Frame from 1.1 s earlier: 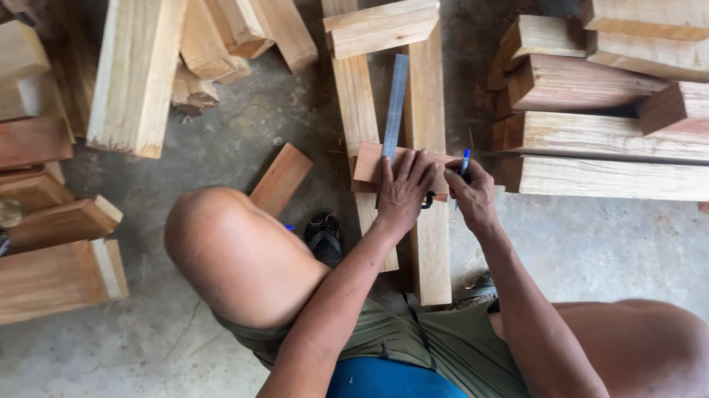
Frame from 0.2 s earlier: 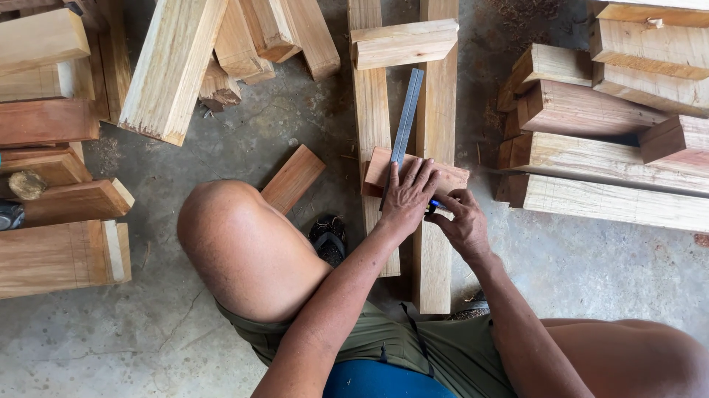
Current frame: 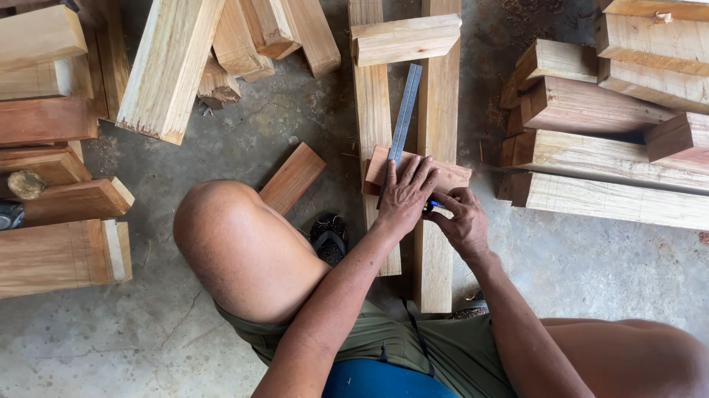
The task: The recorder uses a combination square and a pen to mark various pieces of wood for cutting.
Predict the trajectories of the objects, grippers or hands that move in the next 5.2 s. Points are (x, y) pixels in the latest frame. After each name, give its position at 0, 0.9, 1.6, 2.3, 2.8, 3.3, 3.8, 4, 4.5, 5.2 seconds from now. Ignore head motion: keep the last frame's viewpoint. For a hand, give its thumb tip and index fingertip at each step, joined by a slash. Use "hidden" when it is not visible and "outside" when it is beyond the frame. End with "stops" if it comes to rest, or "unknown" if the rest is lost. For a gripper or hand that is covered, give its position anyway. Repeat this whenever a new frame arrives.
metal combination square: (398, 146) (393, 146) (399, 126) (400, 108) (401, 121) (417, 151) (495, 196) (540, 197) (521, 205) (412, 191)
blue ballpoint pen: (435, 205) (431, 206) (399, 150) (385, 125) (379, 144) (502, 201) (488, 252) (543, 265) (527, 263) (431, 248)
short reddish wood block: (418, 174) (418, 174) (418, 174) (418, 174) (418, 174) (418, 174) (418, 174) (426, 169) (441, 146) (406, 187)
left hand: (418, 195)/(437, 169) (416, 196)/(434, 170) (417, 198)/(428, 179) (418, 197)/(433, 175) (418, 202)/(427, 186) (450, 196)/(446, 169) (483, 229)/(480, 195) (439, 172)/(437, 130) (436, 175)/(448, 100) (382, 203)/(403, 161)
right hand: (426, 216)/(433, 194) (424, 215)/(428, 193) (394, 156)/(396, 149) (378, 130)/(381, 123) (374, 148)/(378, 143) (479, 184)/(475, 185) (482, 235)/(476, 221) (535, 242)/(533, 228) (520, 240)/(517, 230) (420, 232)/(415, 223)

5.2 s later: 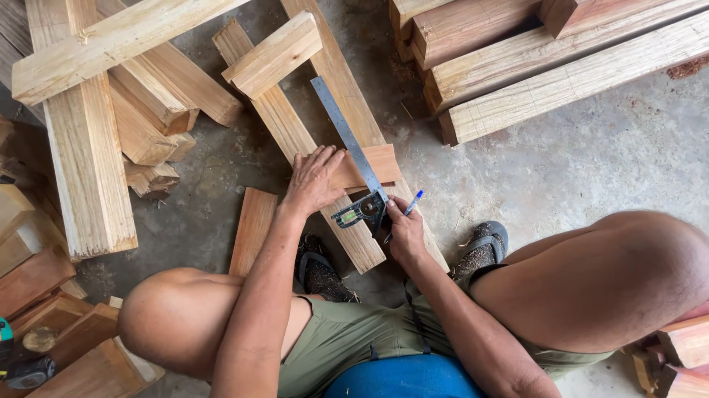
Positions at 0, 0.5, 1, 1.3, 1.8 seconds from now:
blue ballpoint pen: (408, 210) (398, 204) stops
left hand: (341, 194)/(337, 147) (357, 193)/(356, 156) (364, 186)/(366, 169) stops
right hand: (390, 201)/(383, 195) (380, 194)/(374, 189) (382, 191)/(374, 181) stops

